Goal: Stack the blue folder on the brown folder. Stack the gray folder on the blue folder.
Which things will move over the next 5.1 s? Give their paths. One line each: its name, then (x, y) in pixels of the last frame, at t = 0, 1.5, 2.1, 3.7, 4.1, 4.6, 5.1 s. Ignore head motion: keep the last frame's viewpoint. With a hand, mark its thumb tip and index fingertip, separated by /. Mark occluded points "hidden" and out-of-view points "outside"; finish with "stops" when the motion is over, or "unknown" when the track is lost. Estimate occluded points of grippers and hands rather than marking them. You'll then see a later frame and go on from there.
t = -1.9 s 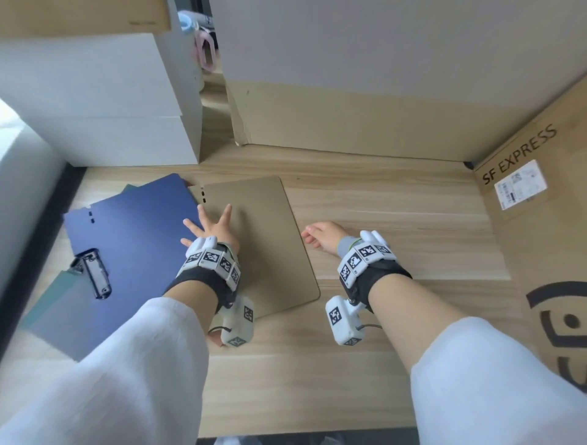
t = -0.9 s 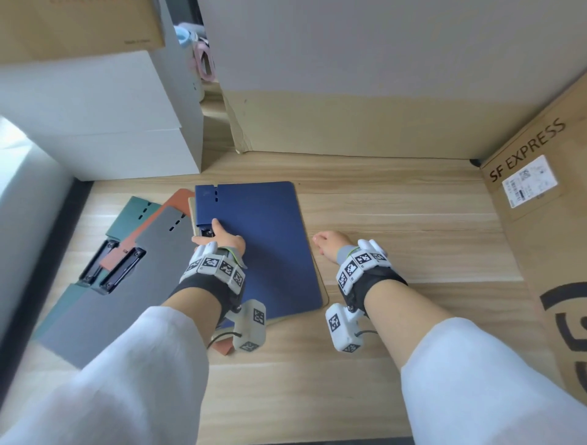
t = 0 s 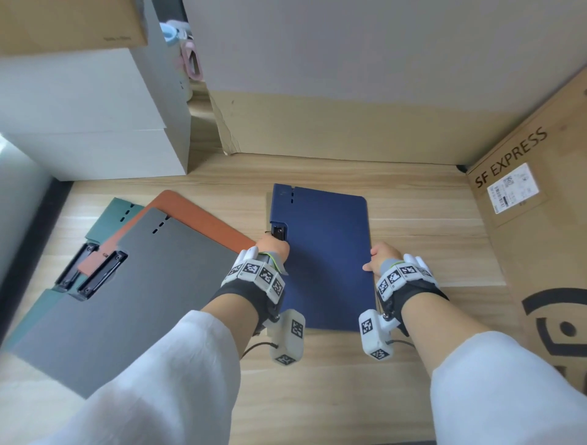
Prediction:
blue folder: (324, 257) (331, 267) (331, 267) (331, 267) (331, 267) hidden hidden
gray folder: (128, 298) (120, 297) (180, 271) (312, 262) (330, 268) stops
orange-brown folder: (188, 218) (188, 218) (188, 218) (188, 218) (188, 218) (188, 218) (176, 259)
left hand: (280, 249)/(276, 245) (232, 272)/(229, 238) (227, 237)/(233, 212) (277, 242)/(266, 239) (290, 255)/(286, 257) (288, 251)/(286, 258) (244, 255)/(247, 226)
right hand: (366, 267)/(377, 254) (384, 265)/(391, 259) (384, 264)/(389, 257) (379, 261)/(384, 258) (380, 264)/(384, 258) (377, 261)/(383, 254) (376, 263)/(386, 253)

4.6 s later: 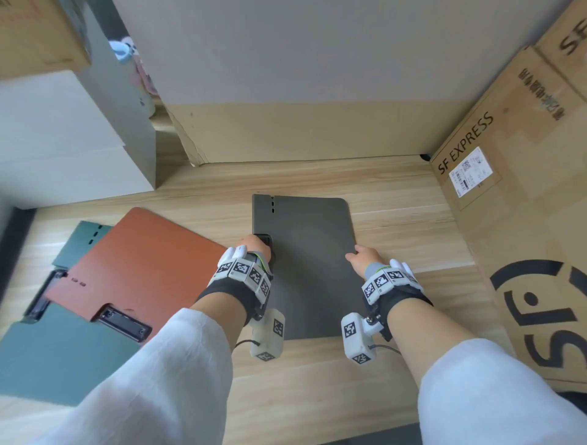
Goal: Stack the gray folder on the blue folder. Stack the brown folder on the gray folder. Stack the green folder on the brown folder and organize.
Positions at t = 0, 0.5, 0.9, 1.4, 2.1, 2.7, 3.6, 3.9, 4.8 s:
orange-brown folder: (142, 273) (147, 276) (149, 276) (167, 284) (185, 253) (277, 263) (289, 263) stops
green folder: (62, 344) (62, 344) (62, 344) (62, 344) (62, 344) (62, 344) (62, 344) (74, 312) (169, 289)
left hand: (263, 255)/(261, 262) (219, 264)/(220, 235) (204, 275)/(203, 254) (121, 294)/(105, 271) (138, 242)/(130, 239) (238, 251)/(220, 232) (246, 248)/(228, 229) (171, 268)/(148, 258) (146, 280)/(129, 267)
right hand: (350, 255)/(357, 247) (350, 257)/(359, 246) (347, 257)/(357, 246) (347, 260)/(359, 248) (345, 255)/(356, 248) (328, 249)/(334, 255) (327, 249)/(338, 249) stops

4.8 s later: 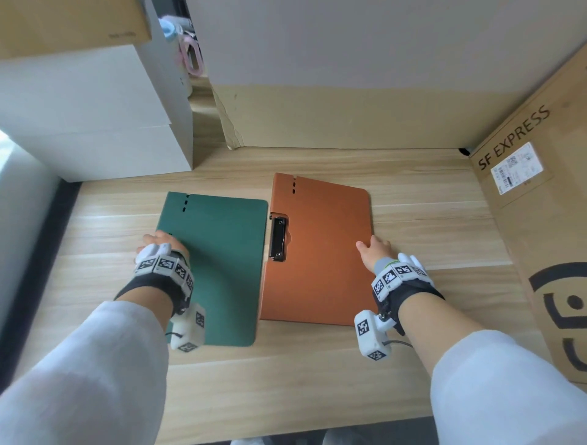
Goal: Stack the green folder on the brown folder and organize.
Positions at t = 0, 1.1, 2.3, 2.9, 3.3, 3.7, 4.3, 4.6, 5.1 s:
orange-brown folder: (319, 250) (319, 250) hidden hidden hidden (304, 117) hidden hidden hidden
green folder: (211, 266) (204, 232) (327, 250) (325, 246) (321, 186) (306, 173) (313, 166) (353, 197) (453, 191)
left hand: (184, 257)/(167, 243) (155, 214)/(144, 215) (284, 230)/(269, 211) (306, 222)/(271, 247) (282, 185)/(266, 178) (266, 187)/(248, 165) (280, 195)/(262, 172) (326, 211)/(300, 214) (417, 201)/(389, 206)
right hand: (361, 241)/(374, 240) (361, 241)/(373, 241) (367, 237)/(368, 256) (356, 240)/(375, 242) (352, 203)/(367, 194) (342, 194)/(361, 171) (351, 202)/(374, 192) (389, 214)/(408, 207) (476, 210)/(490, 205)

